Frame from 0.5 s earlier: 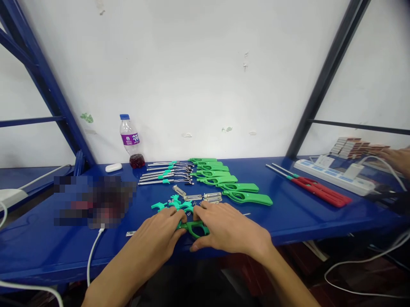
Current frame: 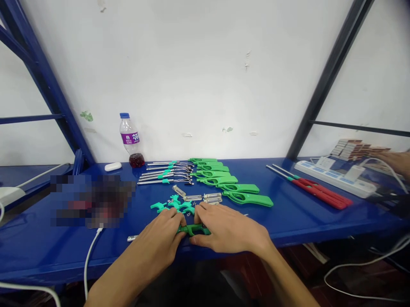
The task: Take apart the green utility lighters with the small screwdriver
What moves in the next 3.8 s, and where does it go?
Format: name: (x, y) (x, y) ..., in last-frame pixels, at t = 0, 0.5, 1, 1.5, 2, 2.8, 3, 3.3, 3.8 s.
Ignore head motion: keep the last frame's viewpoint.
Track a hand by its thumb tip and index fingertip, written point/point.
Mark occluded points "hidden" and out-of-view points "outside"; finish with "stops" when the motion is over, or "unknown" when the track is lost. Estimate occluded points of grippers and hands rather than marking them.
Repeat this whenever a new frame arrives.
green utility lighter with metal nozzle: (186, 229) (188, 227) (193, 227) (199, 228) (201, 228) (189, 229) (190, 229) (203, 227) (209, 230)
green lighter casing half: (199, 229) (201, 226) (247, 177) (280, 185) (279, 190) stops
small screwdriver: (245, 215) (249, 214) (271, 176) hidden hidden hidden hidden hidden (278, 226)
left hand: (179, 229)/(183, 235) (182, 227)/(185, 233) (182, 225)/(186, 230) (194, 223)/(198, 227) (193, 222)/(196, 229) (151, 197)/(154, 200) (165, 200)/(170, 200) (206, 221)/(213, 220) (198, 220)/(216, 221)
right hand: (191, 242)/(200, 230) (196, 235)/(203, 226) (244, 171)/(239, 162) (291, 183)/(290, 183) unknown

